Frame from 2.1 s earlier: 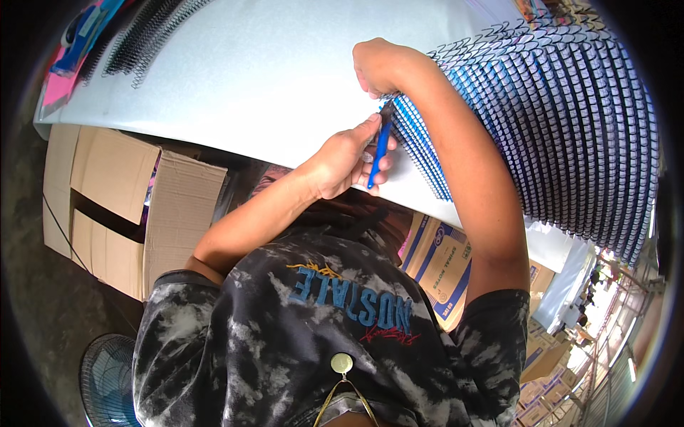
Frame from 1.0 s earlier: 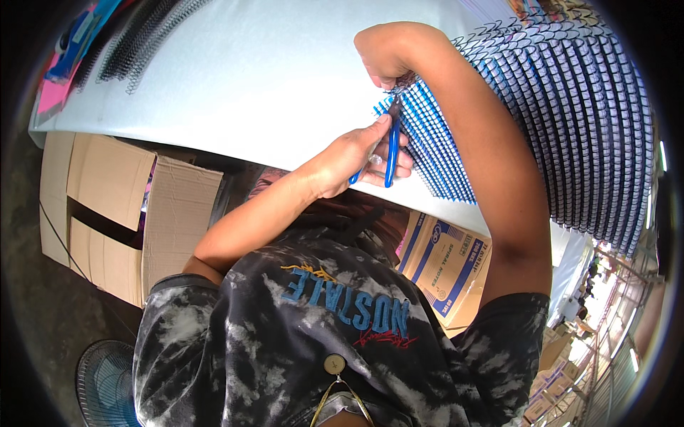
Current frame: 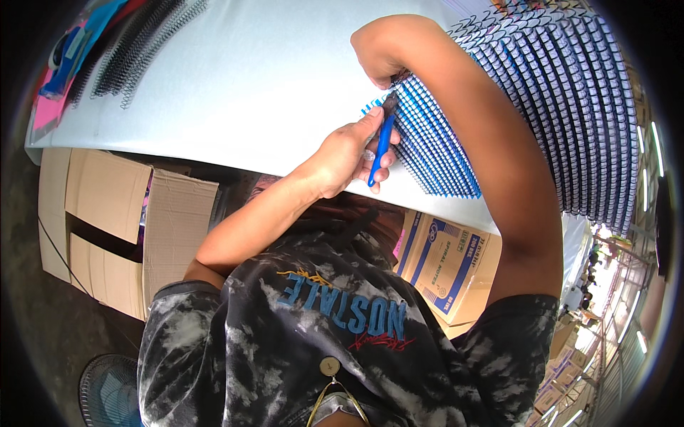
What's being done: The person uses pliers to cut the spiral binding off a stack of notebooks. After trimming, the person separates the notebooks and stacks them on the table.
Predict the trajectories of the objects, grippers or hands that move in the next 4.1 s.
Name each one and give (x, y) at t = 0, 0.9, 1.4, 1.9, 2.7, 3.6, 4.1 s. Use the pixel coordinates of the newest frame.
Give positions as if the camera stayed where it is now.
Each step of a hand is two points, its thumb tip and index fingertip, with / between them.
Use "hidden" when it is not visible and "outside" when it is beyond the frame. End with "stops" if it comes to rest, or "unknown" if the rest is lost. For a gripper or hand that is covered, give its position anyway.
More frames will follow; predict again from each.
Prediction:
blue-handled cutting pliers: (383, 131) (387, 125) (397, 125) (399, 126) (407, 120) (416, 115) (417, 113)
bunch of black spiral wire offcuts: (399, 77) (407, 68) (418, 59) (418, 58) (421, 57) (439, 48) (437, 47)
left hand: (376, 106)/(398, 142) (378, 100)/(401, 138) (389, 93)/(415, 134) (392, 96)/(419, 133) (403, 89)/(430, 127) (407, 83)/(433, 124) (407, 81)/(437, 125)
right hand: (395, 82)/(390, 76) (390, 74)/(388, 71) (411, 74)/(413, 67) (407, 70)/(404, 63) (406, 64)/(401, 58) (427, 65)/(408, 58) (428, 59)/(409, 53)

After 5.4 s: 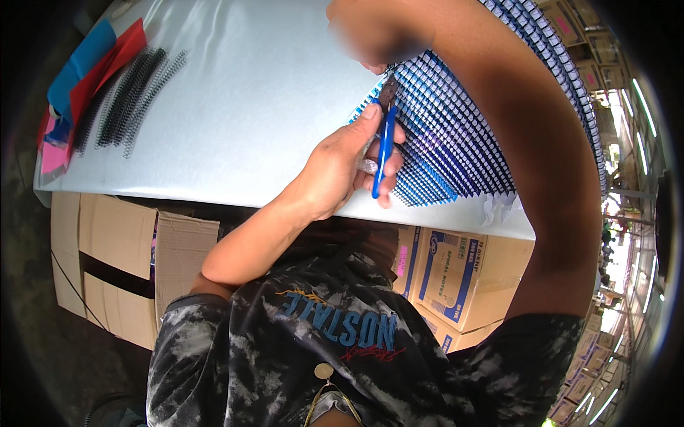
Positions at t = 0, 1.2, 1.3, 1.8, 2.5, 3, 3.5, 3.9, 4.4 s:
blue-handled cutting pliers: (384, 129) (397, 117) (399, 117) (397, 119) (398, 116) (403, 117) (416, 114) (418, 119) (419, 106)
left hand: (365, 101)/(405, 141) (384, 85)/(424, 122) (387, 86)/(424, 121) (387, 91)/(421, 125) (382, 82)/(424, 117) (387, 83)/(430, 124) (401, 78)/(444, 120) (394, 80)/(445, 126) (401, 65)/(443, 118)
right hand: (397, 71)/(407, 57) (407, 64)/(414, 53) (408, 68)/(415, 57) (403, 57)/(407, 49) (397, 57)/(393, 57) unknown

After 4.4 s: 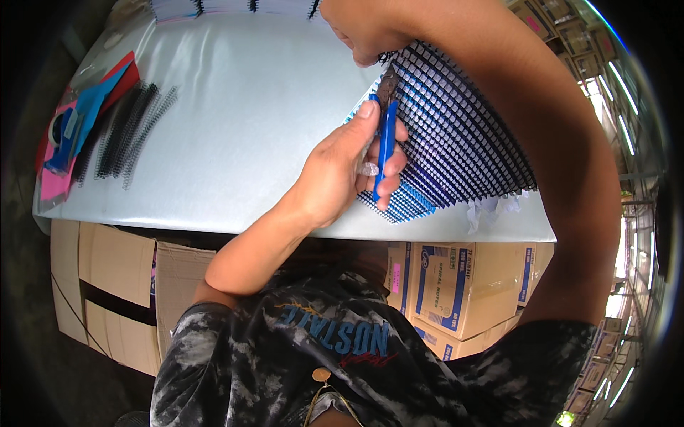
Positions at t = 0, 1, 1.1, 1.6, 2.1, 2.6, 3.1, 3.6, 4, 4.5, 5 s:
blue-handled cutting pliers: (383, 128) (391, 117) (399, 117) (402, 121) (402, 106) (407, 93) (415, 100) (414, 88) (417, 93) (423, 84) (352, 149)
bunch of black spiral wire offcuts: hidden hidden hidden (382, 45) (372, 35) (371, 32) (366, 23) (362, 21) (347, 5) (340, 3) hidden
left hand: (363, 94)/(406, 136) (362, 79)/(416, 122) (372, 83)/(430, 121) (374, 77)/(433, 120) (371, 62)/(437, 104) (379, 49)/(446, 95) (385, 55)/(451, 102) (387, 42)/(449, 92) (390, 49)/(451, 102) (389, 33)/(465, 90) (329, 114)/(381, 144)

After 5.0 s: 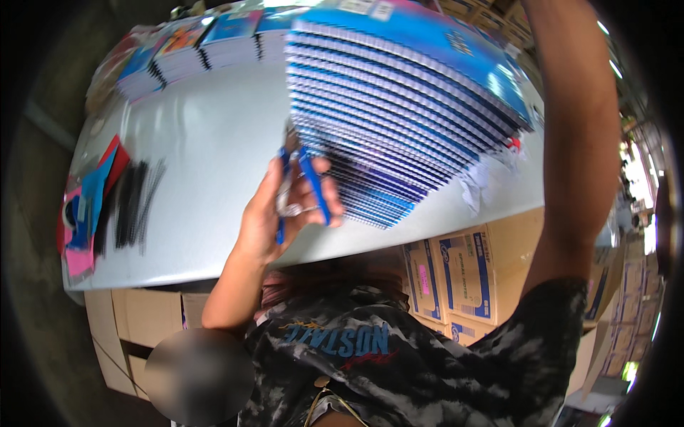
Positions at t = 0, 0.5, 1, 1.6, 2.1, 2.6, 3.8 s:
blue-handled cutting pliers: (297, 179) (258, 236) (254, 235) (301, 114) (293, 89) (285, 122) (292, 142)
left hand: (266, 156)/(326, 165) (245, 224)/(268, 225) (243, 224)/(264, 225) (248, 90)/(349, 90) (292, 91)/(308, 102) (232, 94)/(321, 109) (250, 115)/(332, 120)

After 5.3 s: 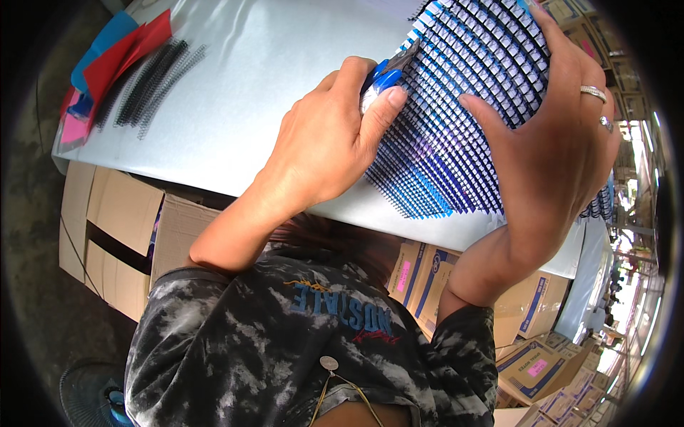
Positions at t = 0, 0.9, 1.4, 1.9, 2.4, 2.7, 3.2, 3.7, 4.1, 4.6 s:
blue-handled cutting pliers: (386, 78) (372, 95) (367, 100) (364, 123) (356, 133) (360, 131) (359, 117) (358, 119) (352, 132) (345, 129)
left hand: (401, 92)/(372, 82) (383, 103)/(363, 96) (373, 105)/(373, 108) (352, 94)/(393, 129) (344, 100)/(392, 137) (355, 114)/(380, 135) (366, 127)/(355, 119) (360, 123)/(354, 127) (354, 119)/(368, 142) (352, 135)/(341, 135)

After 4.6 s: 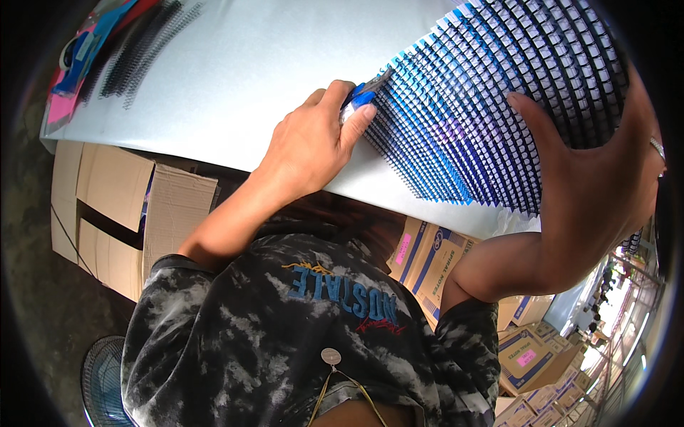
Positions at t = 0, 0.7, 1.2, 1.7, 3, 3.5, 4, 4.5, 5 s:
blue-handled cutting pliers: (361, 97) (356, 120) (352, 114) (353, 131) (350, 116) (348, 118) (343, 136) (334, 138) (338, 122)
left hand: (371, 105)/(354, 103) (348, 100)/(369, 125) (348, 102)/(365, 132) (336, 97)/(380, 137) (356, 123)/(342, 131) (348, 120)/(350, 138) (337, 117)/(356, 145) (330, 111)/(357, 142) (343, 126)/(329, 136)

